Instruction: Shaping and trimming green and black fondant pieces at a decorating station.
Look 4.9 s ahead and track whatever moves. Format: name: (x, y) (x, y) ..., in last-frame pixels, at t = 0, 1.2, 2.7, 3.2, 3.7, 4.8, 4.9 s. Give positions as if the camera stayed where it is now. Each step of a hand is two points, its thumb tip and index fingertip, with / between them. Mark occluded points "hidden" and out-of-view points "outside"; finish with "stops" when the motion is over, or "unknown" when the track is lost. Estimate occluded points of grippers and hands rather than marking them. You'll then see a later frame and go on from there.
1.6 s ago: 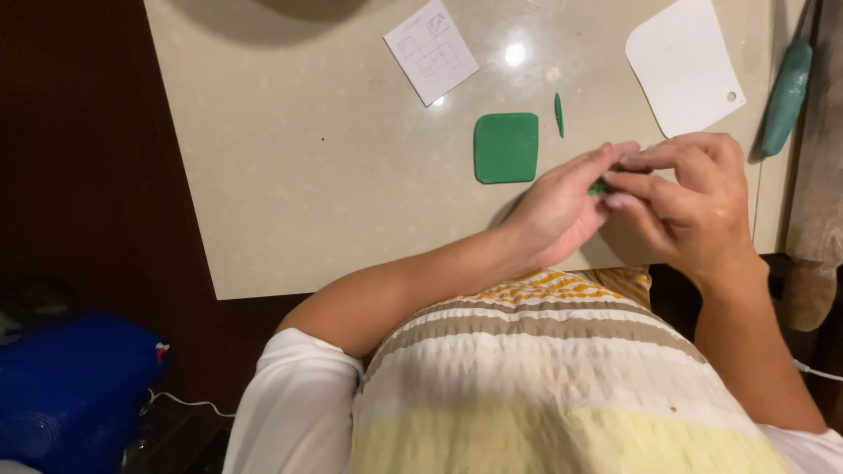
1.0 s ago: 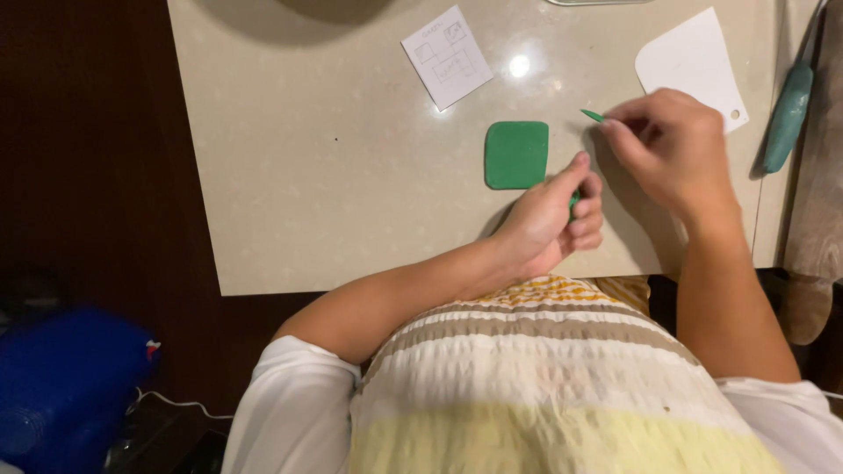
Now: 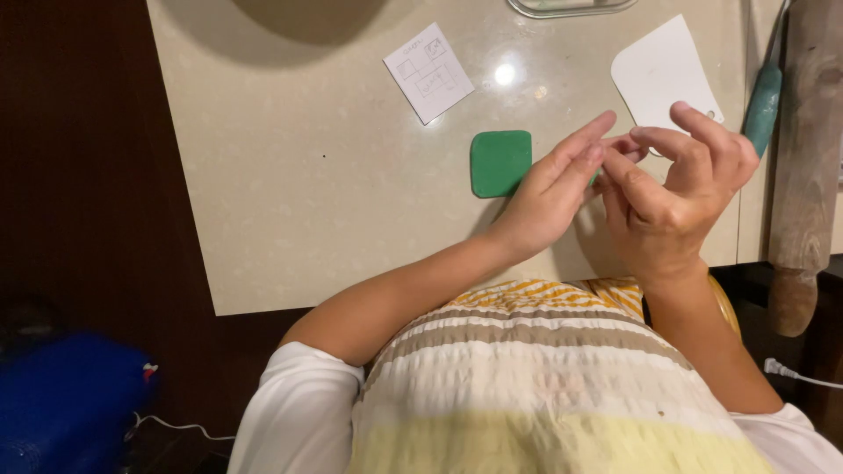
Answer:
small green fondant lump: (594, 178) (612, 180) hidden (564, 4) outside hidden hidden
clear glass container: (572, 5) (572, 5) hidden hidden outside (601, 8) (601, 8)
left hand: (594, 152)/(617, 122) (601, 157)/(636, 154) unknown
right hand: (608, 164)/(600, 158) (597, 184)/(613, 131) unknown

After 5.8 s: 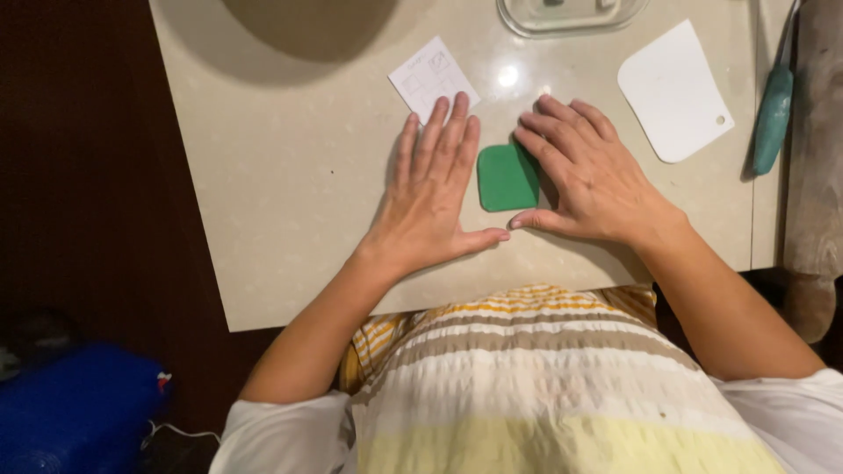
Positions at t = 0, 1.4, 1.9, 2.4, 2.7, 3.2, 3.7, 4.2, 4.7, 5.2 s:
green fondant square: (508, 178) (464, 194) (469, 192) (469, 192) (464, 181) (456, 183) (465, 189) (460, 184) (453, 183) (460, 182)
white plastic scraper: (673, 91) (673, 91) (673, 91) (673, 91) (673, 91) (673, 91) (673, 91) (673, 91) (641, 113) (492, 139)
left hand: (507, 238)/(471, 115) (465, 238)/(443, 155) (463, 236)/(436, 141) (461, 242)/(431, 140) (500, 280)/(502, 191) (499, 281)/(498, 185) (464, 260)/(436, 171) (481, 281)/(480, 204) (497, 276)/(490, 189) (482, 269)/(473, 193)
right hand: (516, 225)/(521, 122) (505, 196)/(510, 145) (498, 222)/(493, 173) (493, 233)/(481, 148) (659, 128)/(703, 65) (560, 180)/(572, 97) (497, 237)/(484, 147) (638, 135)/(704, 55) (630, 118)/(689, 77) (506, 167)/(502, 124)

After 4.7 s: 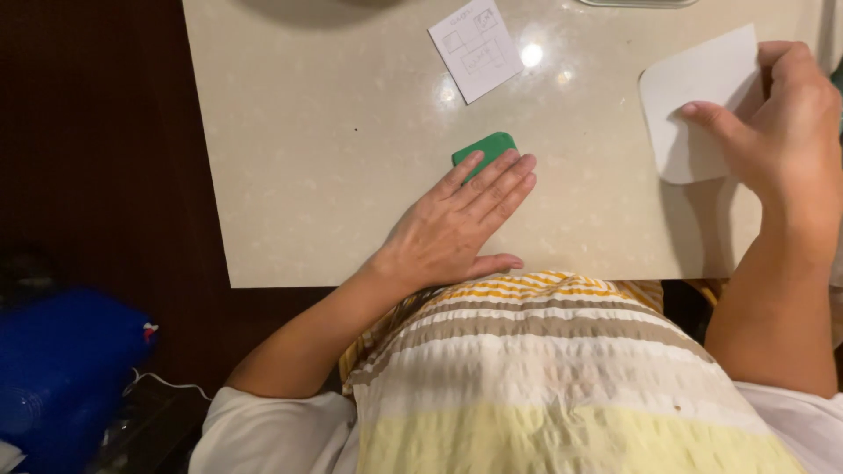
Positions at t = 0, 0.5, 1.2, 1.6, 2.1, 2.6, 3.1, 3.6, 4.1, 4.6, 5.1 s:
green fondant square: (487, 163) (494, 163) (497, 170) (485, 158) (497, 103) (553, 83) (543, 122) stops
white plastic scraper: (702, 105) (549, 116) (721, 82) (732, 82) (732, 82) (732, 82) (732, 82) (732, 82) (717, 85) (701, 151) (698, 157)
left hand: (523, 264)/(527, 173) (506, 256)/(508, 175) (498, 220)/(493, 124) (452, 244)/(466, 118) (488, 108)/(489, 82) (523, 96)/(530, 67) (531, 207)/(510, 125) (533, 228)/(525, 146) (510, 196)/(540, 134) (514, 243)/(569, 140) (530, 245)/(598, 148)
right hand: (679, 112)/(750, 73) (547, 151)/(550, 104) (744, 65)/(804, 8) (514, 190)/(482, 166) (528, 51)/(505, 49) (578, 88)/(580, 69) (539, 197)/(595, 100) (537, 211)/(599, 114) (673, 133)/(784, 62) (726, 146)/(729, 154) (724, 156)/(727, 161)

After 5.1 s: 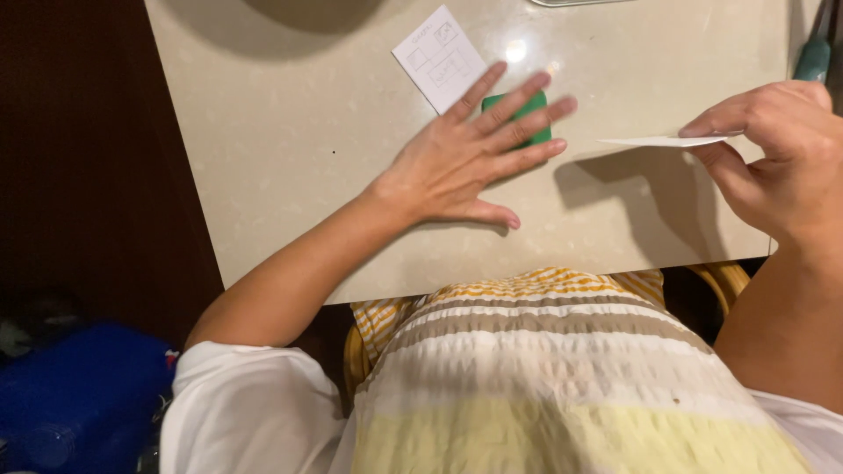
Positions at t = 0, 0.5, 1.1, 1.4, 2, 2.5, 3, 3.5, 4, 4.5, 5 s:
green fondant square: (516, 125) (515, 129) (516, 125) (517, 130) (525, 118) (513, 128) (527, 101) (538, 107) (596, 141) (474, 106) hidden
white plastic scraper: (668, 141) (557, 188) (627, 86) (639, 88) (662, 87) stops
paper note with sketches: (440, 59) (440, 59) (440, 59) (440, 59) (467, 38) (421, 40) (393, 24) (367, 44) stops
left hand: (515, 243)/(571, 141) (495, 221)/(532, 129) (490, 237)/(514, 137) (504, 198)/(518, 108) (476, 141)/(468, 34) (420, 94)/(399, 32) (401, 76)/(379, 27) (410, 92)/(385, 4) (515, 244)/(530, 158) (311, 35)/(350, 36) (285, 42)/(328, 23)
right hand: (701, 137)/(702, 142) (599, 183)/(578, 177) (633, 93)/(664, 56) (642, 84)/(674, 36) (725, 137)/(749, 120) (499, 170)/(504, 107) (565, 59)/(554, 76) (537, 179)/(506, 133) (578, 206)/(583, 143) (471, 175)/(447, 118) (474, 122)/(465, 49)

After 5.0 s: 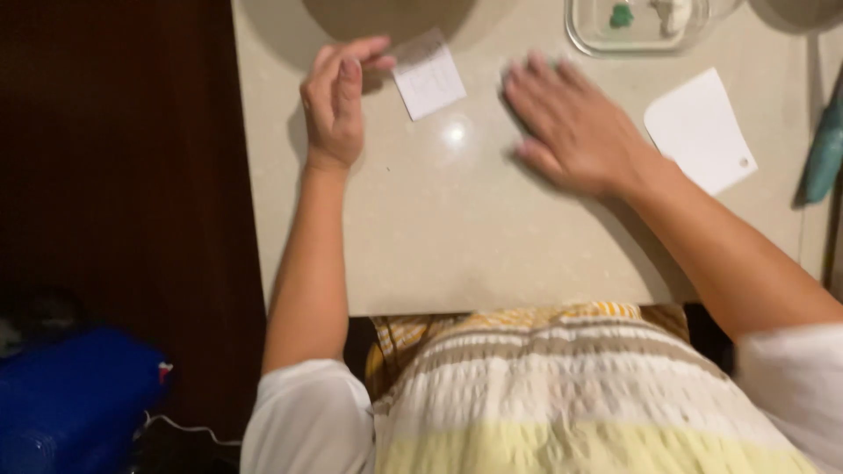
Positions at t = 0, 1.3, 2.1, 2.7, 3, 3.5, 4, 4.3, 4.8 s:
green fondant square: hidden (529, 109) (503, 155) (519, 144) (535, 155) (529, 151) (525, 140) (520, 135) (532, 116)
white plastic scraper: (699, 130) (699, 130) (699, 130) (699, 130) (699, 130) (671, 146) (559, 100) (549, 98) (569, 55)
left hand: (343, 54)/(380, 39) (362, 58)/(379, 45) (374, 74)/(376, 57) (483, 184)/(506, 134) (516, 149)/(521, 116) (511, 231)/(526, 156) (542, 235)/(540, 145) (535, 232)/(533, 151) (534, 191)/(540, 142)
right hand: (509, 142)/(505, 73) (496, 205)/(490, 123) (549, 173)/(566, 83) (523, 171)/(528, 165) (603, 73)/(592, 59) (634, 173)/(725, 101) (567, 121)/(579, 96) (565, 114)/(571, 84) (582, 66)/(608, 55)

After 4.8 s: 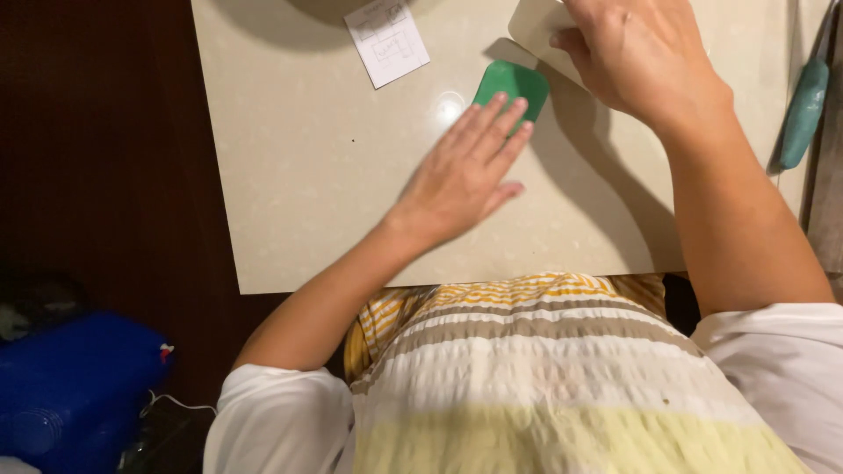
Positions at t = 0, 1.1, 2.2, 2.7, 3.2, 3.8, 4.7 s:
green fondant square: (511, 96) (510, 118) (521, 95) (521, 111) (531, 114) (507, 77) (507, 87)
white plastic scraper: (547, 29) (598, 49) (532, 61) (639, 93) (745, 125) (681, 124) (681, 124)
left hand: (517, 175)/(521, 123) (508, 182)/(526, 133) (540, 199)/(532, 118) (479, 178)/(478, 95) (525, 198)/(541, 106) (522, 138)/(486, 30) (490, 144)/(464, 40)
right hand: (562, 41)/(588, 28) (597, 48)/(602, 40) (566, 62)/(575, 56) unknown

